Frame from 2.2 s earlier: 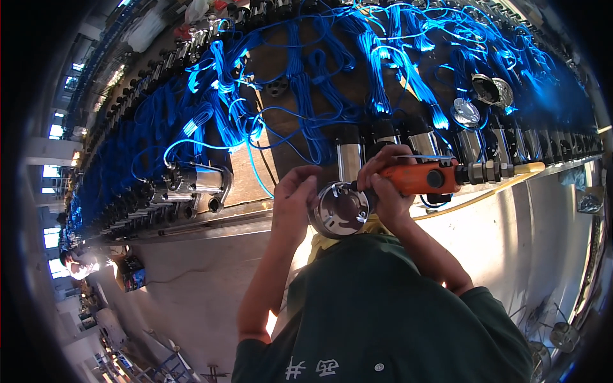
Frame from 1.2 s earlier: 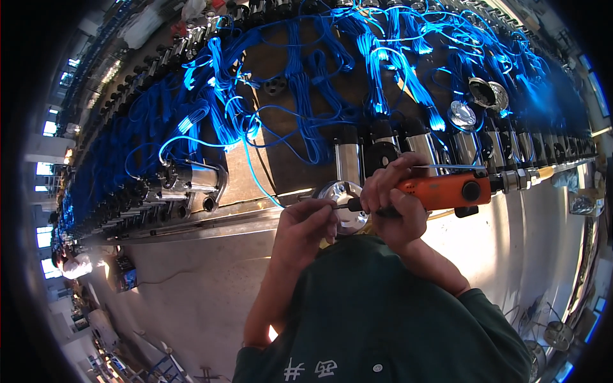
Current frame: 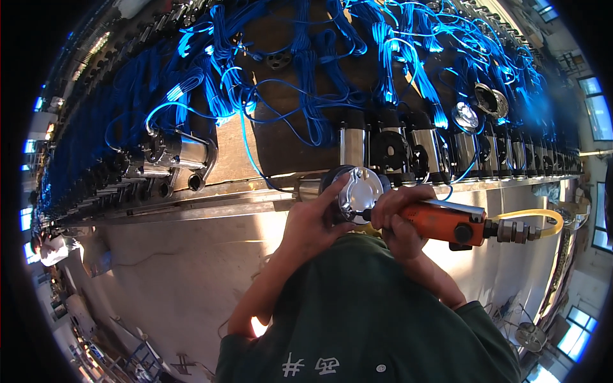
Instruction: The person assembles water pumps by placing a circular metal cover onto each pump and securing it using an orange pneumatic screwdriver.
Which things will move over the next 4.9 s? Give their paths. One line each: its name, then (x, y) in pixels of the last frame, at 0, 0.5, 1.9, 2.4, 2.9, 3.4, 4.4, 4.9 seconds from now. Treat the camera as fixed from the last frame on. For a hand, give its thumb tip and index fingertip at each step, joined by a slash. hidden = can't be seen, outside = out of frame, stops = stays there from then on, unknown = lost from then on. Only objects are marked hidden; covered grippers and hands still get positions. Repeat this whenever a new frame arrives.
orange pneumatic screwdriver: (441, 224) (481, 191) (457, 143) stops
steel and black water pump: (347, 192) (362, 195) (227, 133) (226, 138) stops
steel and black water pump: (352, 145) (352, 145) (352, 145) (352, 145) (352, 145) (355, 149) (351, 148) (329, 185)
bundled blue power cable: (309, 96) (309, 96) (309, 96) (309, 96) (304, 81) (304, 78) (273, 70) (265, 73)
left hand: (351, 227)/(345, 175) (370, 226)/(368, 175) (111, 350)/(115, 344) unknown
right hand: (384, 218)/(396, 202) (451, 173)/(454, 150) (231, 154)/(240, 112) (317, 135)/(310, 122) (306, 139)/(300, 128) (348, 191)/(351, 173) (346, 187)/(352, 177) (352, 183)/(358, 176)

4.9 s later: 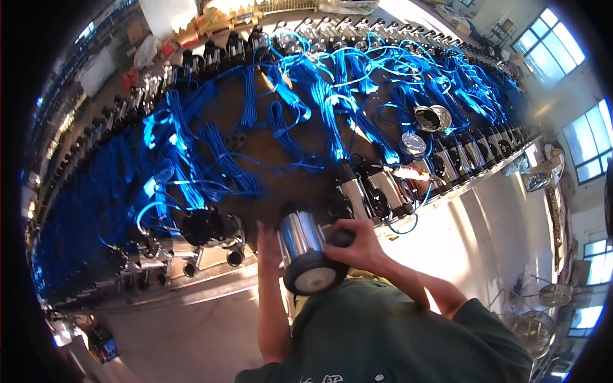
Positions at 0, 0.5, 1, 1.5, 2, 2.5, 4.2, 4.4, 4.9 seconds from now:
steel and black water pump: (308, 253) (353, 249) (354, 243) (347, 245) (347, 245) (350, 245) (339, 249) (369, 225) (374, 234)
round black cover plate: hidden (322, 216) (322, 214) (311, 226) (292, 245) (349, 244) (328, 251) (363, 225) (372, 236)
handful of small screws: hidden hidden hidden hidden hidden hidden hidden (450, 116) (414, 196)
left hand: (260, 222)/(278, 219) (298, 251)/(302, 253) (318, 217)/(311, 205) (320, 212)/(312, 211) (284, 228)/(278, 216) (362, 263)/(334, 223) (307, 256)/(289, 251) (367, 199)/(351, 193) (401, 190)/(412, 188)
right hand: (327, 247)/(330, 239) (375, 227)/(371, 230) (375, 213)/(372, 224) (477, 261)/(477, 260) (460, 244)/(469, 235) (431, 214)/(434, 205) (434, 128)/(432, 126) (446, 116)/(446, 114) (427, 192)/(421, 187)

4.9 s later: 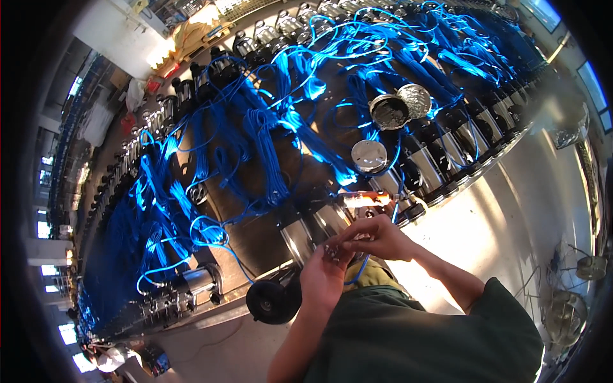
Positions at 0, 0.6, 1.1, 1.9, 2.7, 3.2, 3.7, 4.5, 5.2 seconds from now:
orange pneumatic screwdriver: (366, 199) (374, 193) (397, 277) (285, 342) (282, 280) (273, 275) (272, 285) (245, 340) (288, 333)
steel and black water pump: (276, 298) (276, 298) (276, 298) (276, 298) (267, 307) (266, 306) (263, 308) (254, 311) (269, 300)
round black cover plate: (270, 302) (270, 302) (270, 302) (270, 302) (270, 305) (272, 302) (271, 301) (255, 311) (270, 300)
handful of small screws: (334, 253) (299, 280) (267, 303) (258, 315) hidden hidden hidden (248, 321) hidden
left hand: (322, 244)/(340, 237) (286, 280)/(302, 280) (267, 304)/(270, 297) (260, 321)/(261, 314) (247, 281)/(254, 272) (284, 318)/(245, 293) (277, 315)/(246, 293) (241, 321)/(248, 315) (280, 322)/(273, 312)
right hand: (349, 249)/(341, 242) (359, 178)/(359, 189) (344, 274)/(345, 238) (249, 337)/(239, 309) (251, 285)/(249, 264) (249, 284)/(244, 269) (247, 291)/(244, 284) (225, 338)/(215, 318) (263, 330)/(259, 319)

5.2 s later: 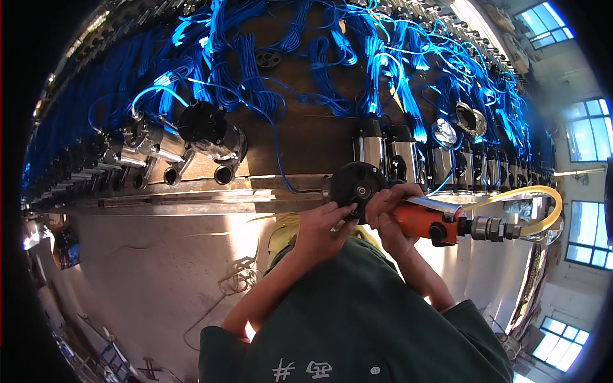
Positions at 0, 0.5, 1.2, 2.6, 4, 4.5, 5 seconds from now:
orange pneumatic screwdriver: (424, 220) (419, 228) (472, 200) (453, 185) (491, 226) (451, 230) (441, 227)
handful of small screws: hidden hidden (344, 196) hidden (380, 206) hidden hidden
left hand: (353, 224)/(355, 207) (349, 217)/(350, 205) (331, 194)/(340, 190) (309, 165)/(315, 160) (376, 202)/(378, 208) (374, 226)/(379, 209) (364, 222)/(362, 216)
right hand: (377, 215)/(389, 196) (371, 220)/(375, 203) (427, 192)/(431, 153) (404, 162)/(419, 133) (463, 216)/(471, 189) (416, 215)/(430, 198) (401, 213)/(415, 192)

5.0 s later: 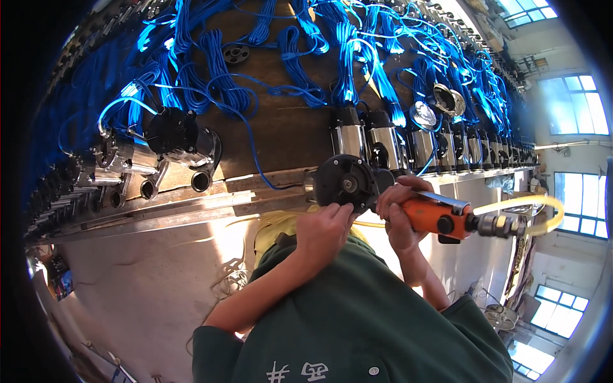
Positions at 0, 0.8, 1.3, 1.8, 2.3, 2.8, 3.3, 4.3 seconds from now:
orange pneumatic screwdriver: (434, 216) (412, 150) (400, 137) (413, 136) (385, 139) (393, 128) (460, 178) (413, 178)
left hand: (352, 216)/(349, 210) (291, 186)/(295, 189) (323, 186)/(320, 189) (325, 185)/(319, 191) (325, 185)/(319, 190) (321, 183)/(319, 186) (326, 188)/(334, 192) (319, 173)/(332, 178)
right hand: (391, 204)/(405, 182) (367, 145)/(376, 120) (351, 145)/(353, 122) (365, 139)/(370, 125) (339, 155)/(338, 140) (349, 146)/(346, 126) (420, 178)/(421, 142) (367, 172)/(375, 143)

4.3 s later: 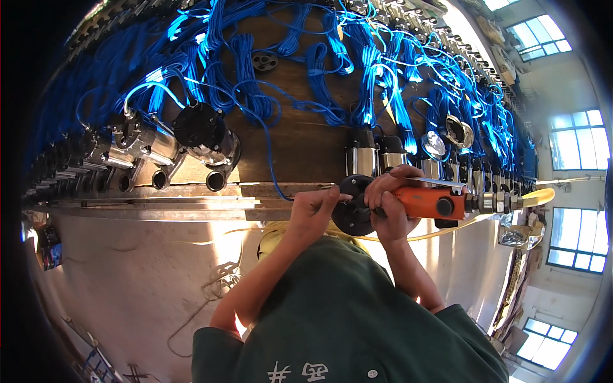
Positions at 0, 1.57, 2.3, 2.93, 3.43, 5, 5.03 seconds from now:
orange pneumatic screwdriver: (425, 203) (487, 223) (439, 216) (477, 262) (466, 255) (469, 242) (470, 241)
steel and black water pump: (353, 205) (375, 206) (367, 204) (420, 205) hidden (399, 209) (399, 209)
round shiny metal cover: (433, 144) (433, 144) (433, 144) (433, 144) (433, 144) (386, 205) (386, 206)
round black cover plate: (356, 205) (375, 208) (368, 204) (416, 206) hidden hidden hidden
left hand: (338, 190)/(347, 196) (386, 206)/(388, 205) (365, 218)/(365, 181) (425, 143)/(427, 139) (474, 122)/(465, 110) (366, 237)/(375, 173) (365, 236)/(376, 173)
right hand: (385, 194)/(395, 168) (459, 208)/(468, 186) (401, 202)/(412, 187) (459, 241)/(470, 229) (461, 244)/(459, 240) (452, 233)/(458, 220) (452, 233)/(458, 220)

